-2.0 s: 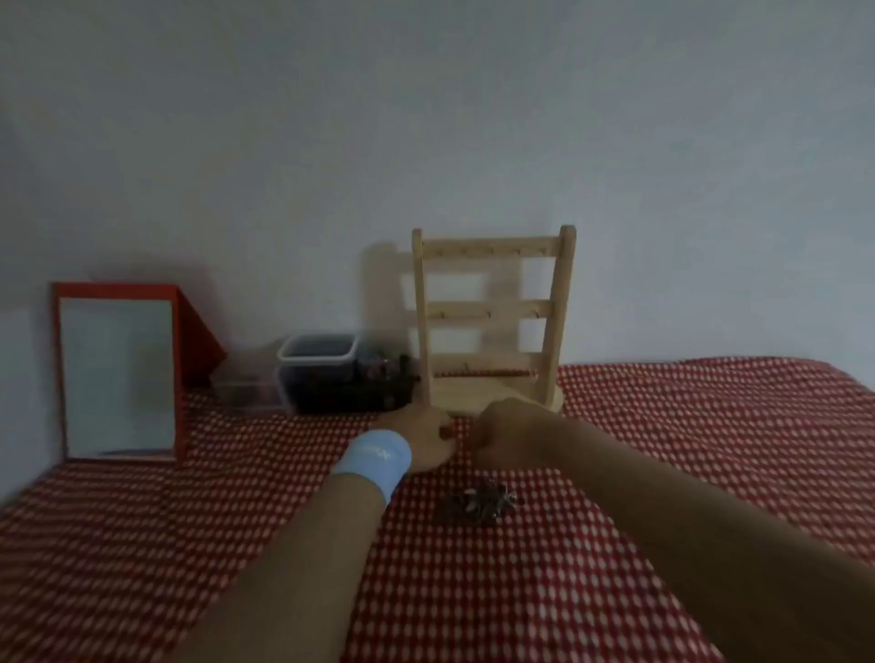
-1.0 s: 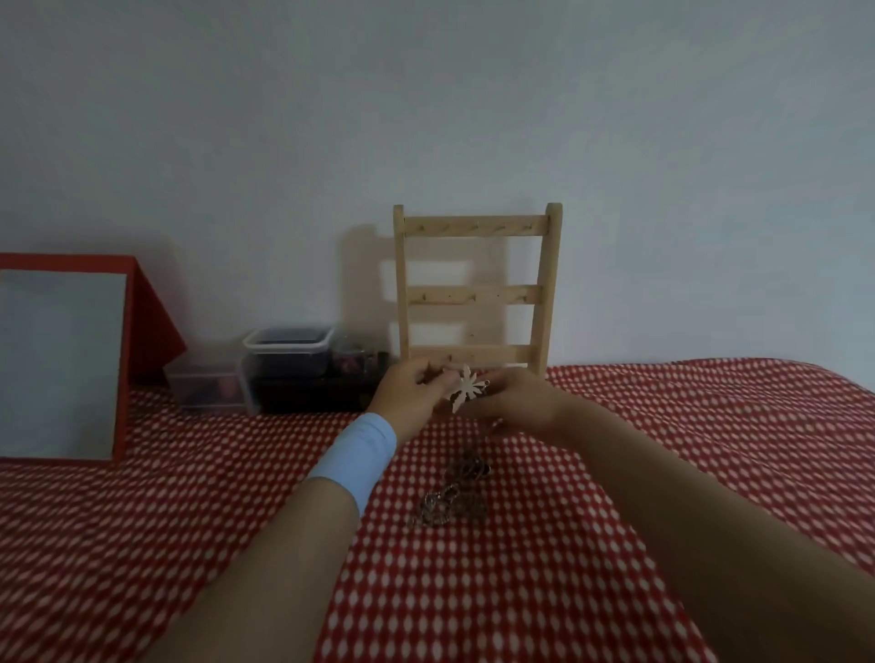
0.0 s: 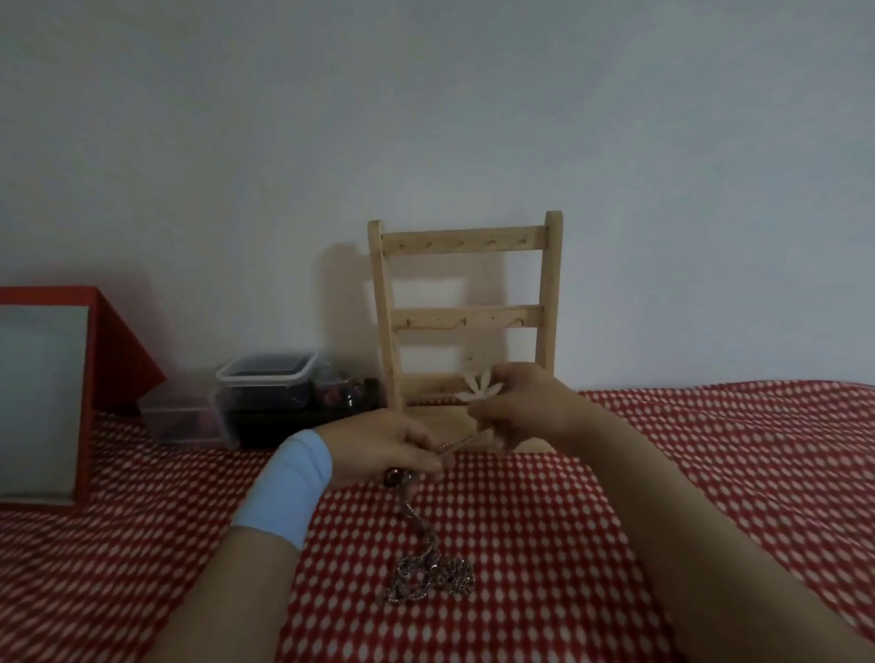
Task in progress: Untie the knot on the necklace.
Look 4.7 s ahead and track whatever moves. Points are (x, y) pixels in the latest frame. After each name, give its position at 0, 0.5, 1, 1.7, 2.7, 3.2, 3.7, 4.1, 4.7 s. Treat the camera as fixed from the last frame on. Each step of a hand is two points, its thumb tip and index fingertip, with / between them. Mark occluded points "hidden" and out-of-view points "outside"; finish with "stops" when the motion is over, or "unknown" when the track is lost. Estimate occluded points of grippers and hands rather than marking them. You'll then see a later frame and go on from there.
silver chain necklace with leaf pendant: (424, 462) (429, 466) (438, 446) (457, 430) (450, 435) (457, 435) (442, 433) (425, 429) (449, 439)
left hand: (442, 464)/(449, 473) (441, 440)/(448, 442) (430, 456)/(433, 427) (449, 422)/(447, 432) (426, 409)/(422, 414) (435, 411)/(442, 392) (443, 396)/(448, 392) (427, 409)/(436, 383) (441, 410)/(445, 407)
right hand: (473, 411)/(474, 404) (444, 439)/(424, 432) (450, 444)/(440, 456) (446, 390)/(427, 419) (468, 427)/(450, 432) (460, 394)/(443, 412) (439, 399)/(426, 415) (448, 419)/(441, 420) (448, 439)/(446, 441)

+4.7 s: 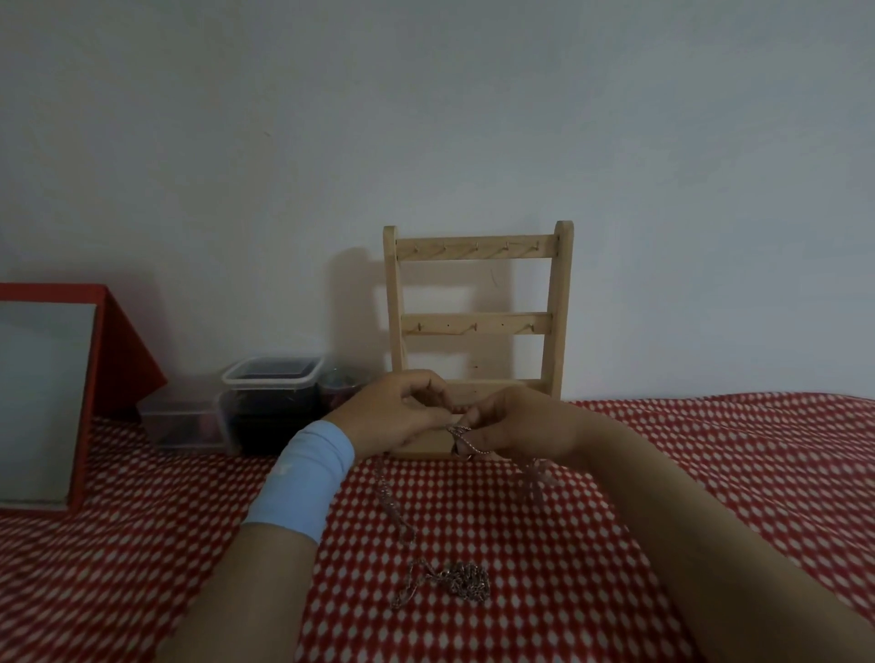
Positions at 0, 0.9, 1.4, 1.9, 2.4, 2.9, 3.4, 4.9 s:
silver chain necklace with leaf pendant: (461, 443) (434, 427) (445, 436) (445, 441) (442, 433) (448, 442) (448, 455) (439, 435)
left hand: (454, 413)/(458, 410) (451, 386)/(451, 396) (460, 399)/(456, 398) (442, 410)/(446, 401) (453, 393)/(457, 378) (446, 430)/(460, 415) (452, 420)/(452, 414) (445, 395)/(444, 412)
right hand: (461, 442)/(458, 445) (470, 419)/(462, 438) (459, 418)/(456, 429) (453, 418)/(448, 438) (453, 399)/(449, 415) (459, 420)/(468, 425) (455, 415)/(461, 426) (451, 416)/(459, 424)

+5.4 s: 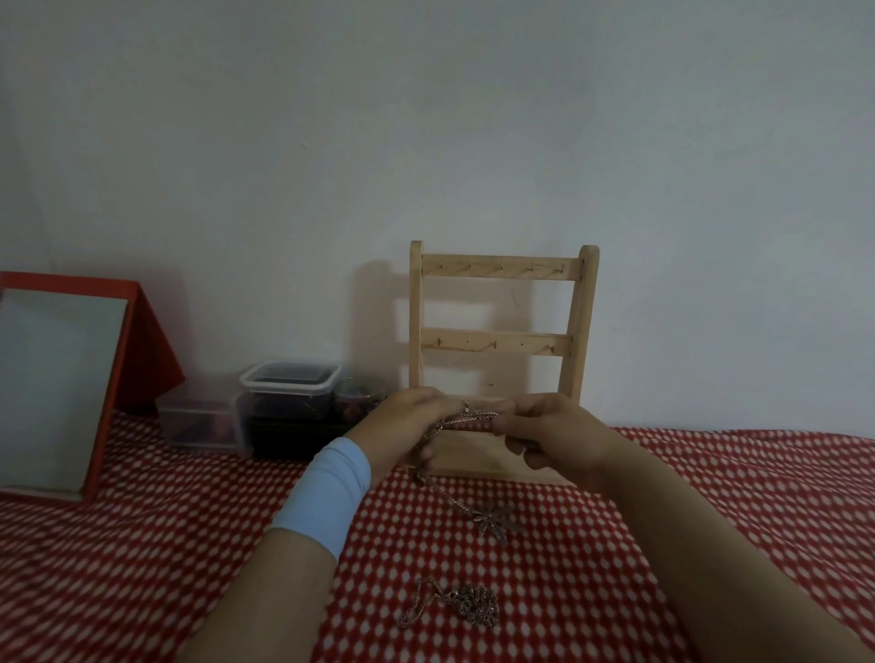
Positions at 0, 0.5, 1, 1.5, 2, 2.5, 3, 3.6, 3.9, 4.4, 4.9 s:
silver chain necklace with leaf pendant: (437, 458) (445, 463) (444, 473) (457, 475) (464, 469) (445, 467) (455, 470) (446, 470) (460, 476) (469, 490) (472, 488)
left hand: (458, 404)/(457, 419) (439, 432)/(462, 423) (468, 410)/(472, 416) (464, 411)/(462, 422) (472, 408)/(482, 426) (466, 393)/(445, 401) (473, 400)/(470, 398) (474, 394)/(464, 404) (473, 388)/(469, 408) (483, 425)/(484, 443) (458, 388)/(464, 410)
right hand: (494, 422)/(482, 432) (499, 422)/(481, 419) (479, 405)/(483, 414) (482, 404)/(476, 419) (511, 396)/(498, 417) (483, 392)/(488, 429) (476, 412)/(478, 417) (475, 422)/(477, 432) (482, 424)/(477, 438) (495, 414)/(484, 411) (472, 413)/(471, 438)

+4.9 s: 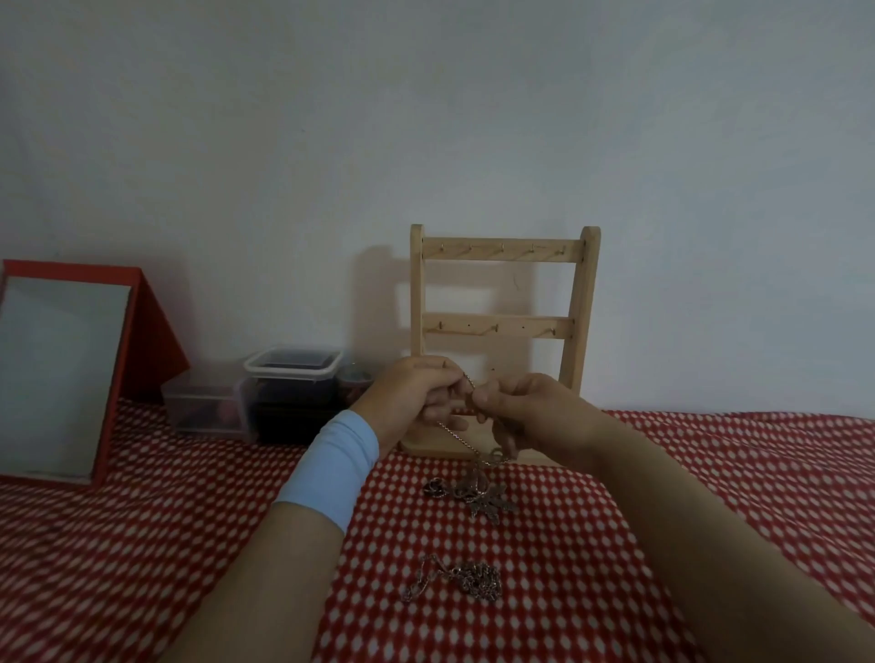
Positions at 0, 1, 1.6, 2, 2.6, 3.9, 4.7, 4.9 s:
silver chain necklace with leaf pendant: (474, 468) (480, 472) (457, 449) (462, 470) (464, 464) (493, 456) (447, 491) (454, 492)
left hand: (460, 371)/(466, 391) (335, 421)/(337, 440) (448, 427)/(442, 454) (455, 409)/(456, 444) (451, 418)/(453, 440) (433, 420)/(430, 448) (342, 454)/(330, 452) (405, 468)/(417, 456)
right hand: (474, 394)/(473, 418) (464, 449)/(458, 460) (470, 441)/(461, 428) (452, 443)/(446, 453) (464, 413)/(457, 428) (482, 398)/(501, 403) (469, 447)/(460, 459) (450, 462)/(439, 466)

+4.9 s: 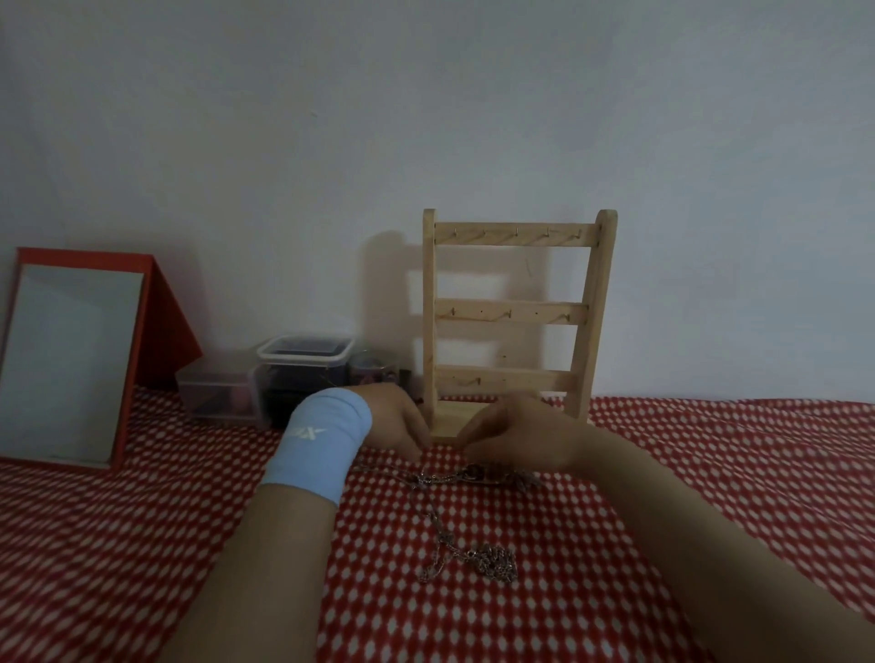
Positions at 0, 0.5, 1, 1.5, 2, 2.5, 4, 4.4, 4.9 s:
silver chain necklace with leaf pendant: (468, 477) (459, 463) (464, 436) (466, 434) (462, 439) (447, 428) (481, 436) stops
left hand: (418, 454)/(430, 442) (457, 448)/(467, 441) (443, 389)/(462, 386) (464, 432)/(462, 413) (468, 415)/(470, 415) (463, 393)/(468, 426) (485, 394)/(475, 408) (486, 387)/(486, 388) (471, 394)/(465, 409)
right hand: (463, 448)/(452, 452) (473, 461)/(466, 450) (477, 407)/(472, 425) (481, 428)/(468, 422) (479, 410)/(467, 410) (469, 408)/(467, 411) (483, 385)/(478, 405) (490, 379)/(481, 396) (484, 378)/(482, 398)

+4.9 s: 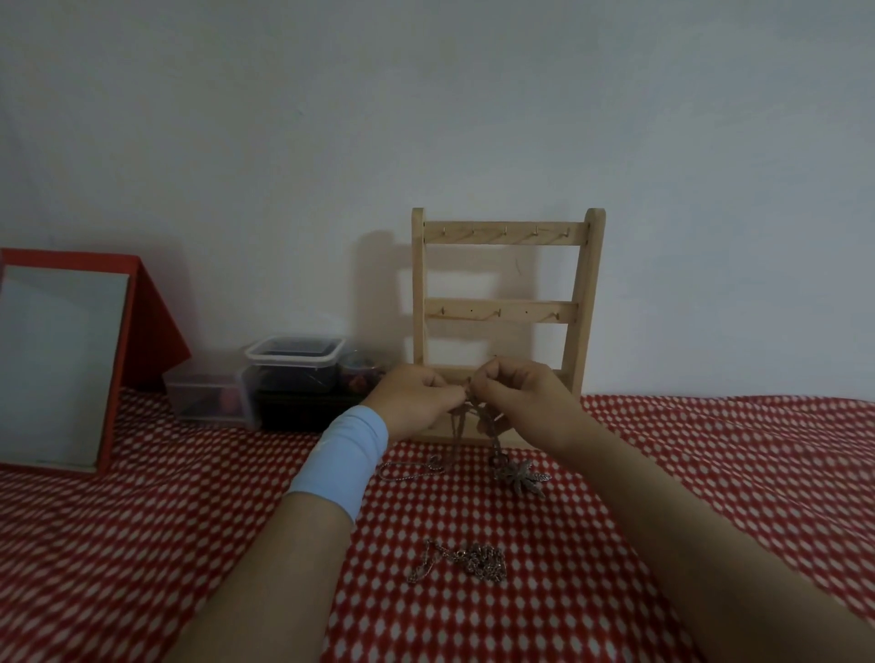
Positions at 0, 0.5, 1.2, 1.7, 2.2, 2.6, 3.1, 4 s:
silver chain necklace with leaf pendant: (474, 440) (467, 455) (463, 475) (457, 465) (445, 479) (449, 482) (448, 485) (475, 470)
left hand: (460, 393)/(455, 408) (460, 411)/(468, 403) (443, 427)/(448, 419) (435, 428)/(438, 434) (390, 462)/(382, 456) (460, 461)/(469, 452) (461, 472)/(465, 461) (478, 419)/(503, 433)
right hand: (473, 378)/(472, 397) (479, 372)/(469, 401) (500, 373)/(463, 366) (502, 353)/(496, 380) (474, 480)/(475, 506) (480, 470)/(468, 463) (465, 494)/(469, 486) (512, 401)/(513, 397)

